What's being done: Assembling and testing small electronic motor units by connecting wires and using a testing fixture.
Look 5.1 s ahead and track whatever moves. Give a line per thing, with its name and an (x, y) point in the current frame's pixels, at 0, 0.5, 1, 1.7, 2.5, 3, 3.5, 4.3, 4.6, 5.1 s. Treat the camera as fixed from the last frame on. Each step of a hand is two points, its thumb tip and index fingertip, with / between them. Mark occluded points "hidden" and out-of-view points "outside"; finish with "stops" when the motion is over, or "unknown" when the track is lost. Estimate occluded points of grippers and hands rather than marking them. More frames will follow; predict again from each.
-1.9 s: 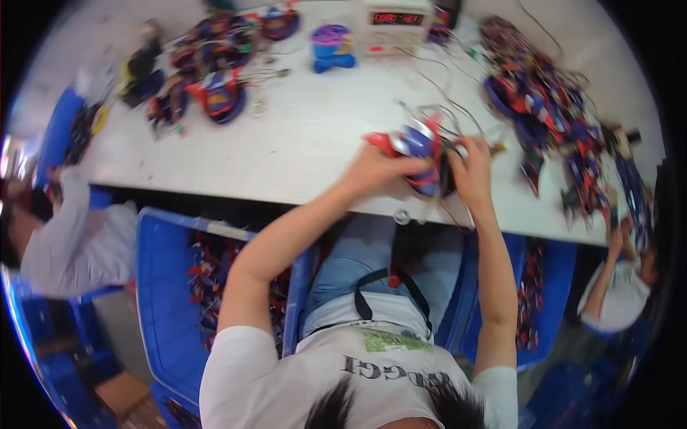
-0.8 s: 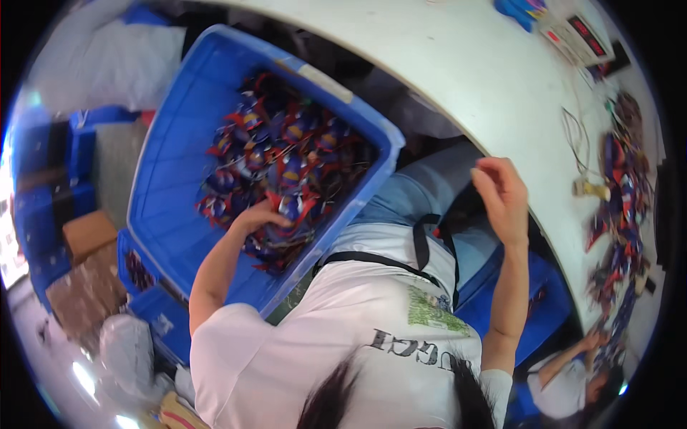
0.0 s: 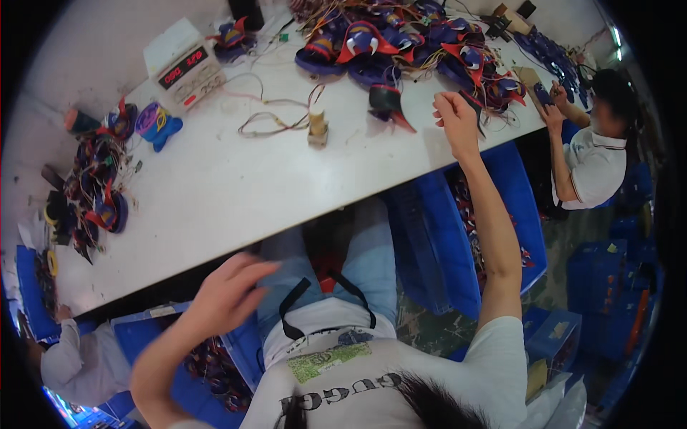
purple toy head with red collar: (364, 43) (375, 49) (378, 17) outside (181, 170) (180, 175) (193, 170) (187, 180) stops
round purple toy base: hidden hidden (395, 21) (553, 31) (279, 182) (269, 183) (269, 183) (269, 180) (273, 182) (277, 180)
wired test fixture with cream handle: (318, 129) (318, 129) (318, 129) (318, 129) (318, 129) (318, 129) (278, 154) (276, 183) (277, 173) (273, 177)
wire harness with small circuit boards: hidden hidden hidden hidden (192, 227) (195, 223) (195, 223) (195, 223) (195, 223) (205, 221)
left hand: (259, 296)/(270, 270) (365, 47)/(380, 31) (366, 25)/(383, 4) outside (189, 171)/(187, 154) (179, 144)/(178, 150) (164, 144)/(168, 156) (254, 175)/(251, 175) (253, 172)/(252, 172) (196, 222)/(193, 217)
right hand: (434, 101)/(429, 100) (424, 48)/(422, 50) (406, 13)/(409, 13) (567, 17)/(550, 5) (283, 150)/(283, 143) (328, 119)/(340, 92) (280, 155)/(282, 144) (278, 192)/(269, 179) (276, 185)/(270, 171) (298, 269)/(281, 257)

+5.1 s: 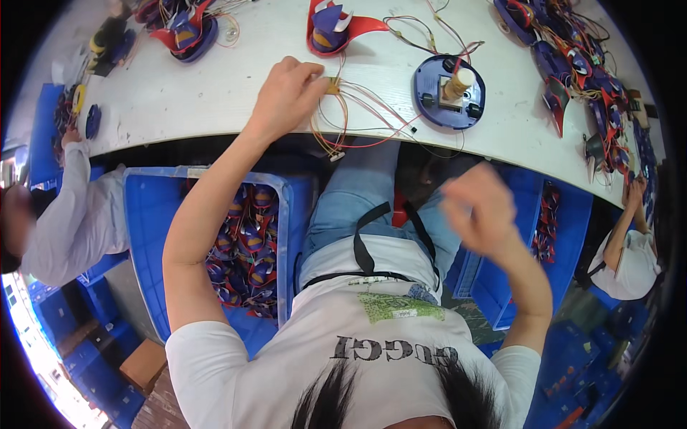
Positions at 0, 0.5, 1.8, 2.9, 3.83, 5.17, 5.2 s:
wire harness with small circuit boards: (333, 86) (338, 87) (338, 91) (343, 92) (347, 88) (347, 83) (346, 82)
left hand: (320, 82)/(314, 76) (335, 83)/(326, 88) (335, 181)/(335, 188) (343, 90)/(332, 93) (348, 86)/(338, 91) (346, 69)/(330, 58) (341, 70)/(323, 55)
right hand: (446, 196)/(445, 175) (334, 172)/(337, 153) (362, 171)/(354, 174) (364, 168)/(362, 173) (373, 165)/(371, 169) (384, 156)/(377, 157) (384, 156)/(377, 157)

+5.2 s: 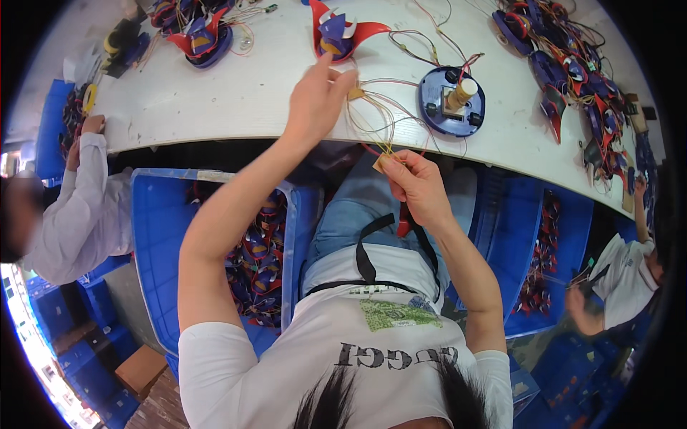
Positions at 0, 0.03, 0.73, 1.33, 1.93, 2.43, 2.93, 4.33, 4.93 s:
left hand: (354, 80)/(339, 70) (349, 80)/(332, 66) (354, 156)/(357, 152) (363, 165)/(363, 161) (364, 167)/(366, 162) (364, 167)/(366, 162) (367, 171)/(369, 166) (362, 86)/(353, 89) (367, 80)/(358, 82)
right hand: (388, 163)/(382, 165) (389, 163)/(382, 164) (383, 173)/(374, 164) (377, 176)/(382, 163) (374, 180)/(376, 170) (374, 180)/(375, 169) (377, 178)/(375, 173) (389, 163)/(385, 161) (387, 155)/(384, 162)

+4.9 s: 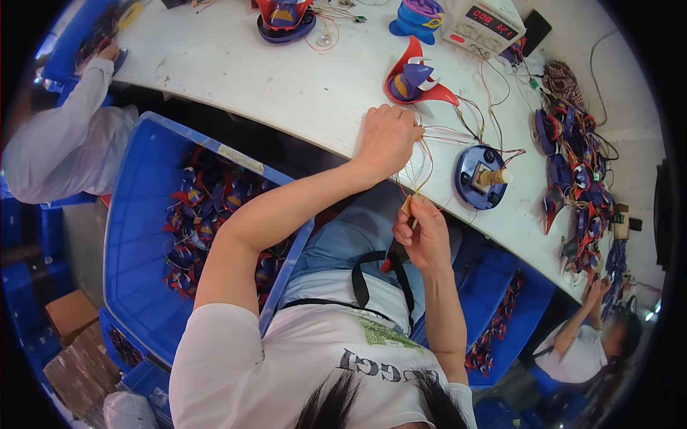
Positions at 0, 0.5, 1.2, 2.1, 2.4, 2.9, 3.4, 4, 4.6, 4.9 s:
round purple toy base: (481, 177) (481, 177) (481, 177) (481, 177) (481, 176) (481, 174) (480, 177) (462, 117) (474, 177) (475, 180)
wired test fixture with cream handle: (492, 178) (492, 178) (492, 178) (492, 178) (492, 178) (488, 187) (514, 190) (533, 180) (518, 187) (494, 184)
wire harness with small circuit boards: (418, 133) (434, 117) (428, 106) (404, 85) stops
left hand: (418, 129)/(409, 126) (436, 115)/(425, 114) (432, 104)/(422, 105) (402, 83)/(398, 77) (462, 182)/(475, 133) (472, 205)/(482, 145) (476, 198)/(488, 140) (454, 95)/(467, 108) (463, 206)/(485, 150) (464, 208)/(483, 148)
right hand: (414, 202)/(410, 207) (444, 173)/(436, 176) (445, 159)/(439, 166) (407, 201)/(426, 172) (501, 186)/(512, 175) (479, 189)/(488, 180) (519, 185)/(519, 182) (558, 161)/(538, 164) (523, 184)/(520, 181) (490, 188)/(500, 178)

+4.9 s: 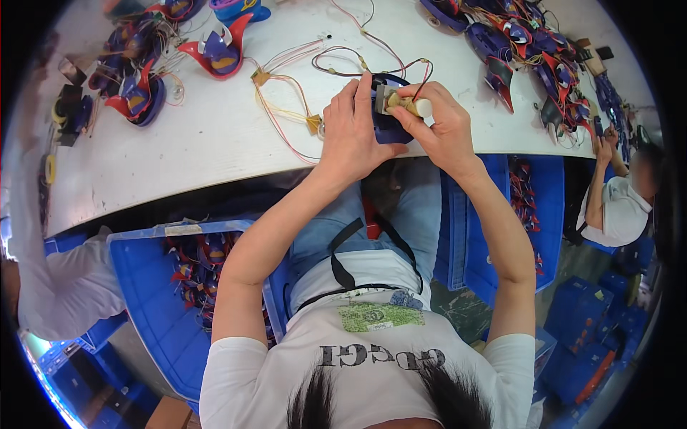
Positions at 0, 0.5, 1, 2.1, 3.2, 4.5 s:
left hand: (397, 143)/(370, 76) (404, 145)/(374, 76) (321, 140)/(303, 101) (265, 79)/(262, 82) (273, 74)/(267, 80) (266, 79)/(262, 74)
right hand: (401, 111)/(404, 94) (391, 113)/(393, 102) (404, 140)/(406, 121) (331, 139)/(331, 131) (323, 114)/(320, 111) (310, 145)/(309, 135)

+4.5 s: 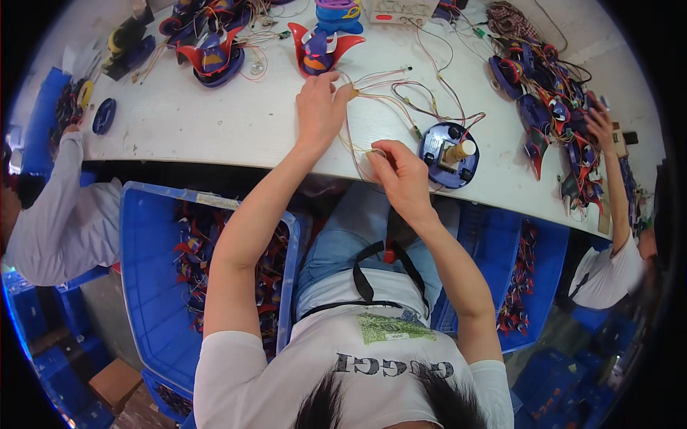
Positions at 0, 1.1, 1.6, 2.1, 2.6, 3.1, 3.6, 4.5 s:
purple toy head with red collar: (319, 51) (319, 51) (319, 51) (319, 51) (319, 51) (319, 51) (317, 52) (453, 141)
wired test fixture with cream handle: (456, 153) (456, 153) (456, 153) (456, 153) (457, 150) (500, 136) stops
wire harness with small circuit boards: (351, 92) (348, 104) (337, 103) (341, 103) (348, 102) (348, 102) (344, 94) hidden
left hand: (348, 89)/(343, 82) (377, 141)/(383, 141) (371, 144)/(377, 146) (372, 146)/(376, 143) (448, 186)/(451, 122) (383, 120)/(345, 65) (331, 71)/(308, 47) (446, 168)/(433, 128)
right hand: (372, 161)/(373, 152) (399, 163)/(400, 151) (386, 162)/(384, 152) (381, 157)/(380, 149) (448, 156)/(457, 142) (503, 127)/(507, 124) (348, 113)/(337, 92) (460, 150)/(473, 135)

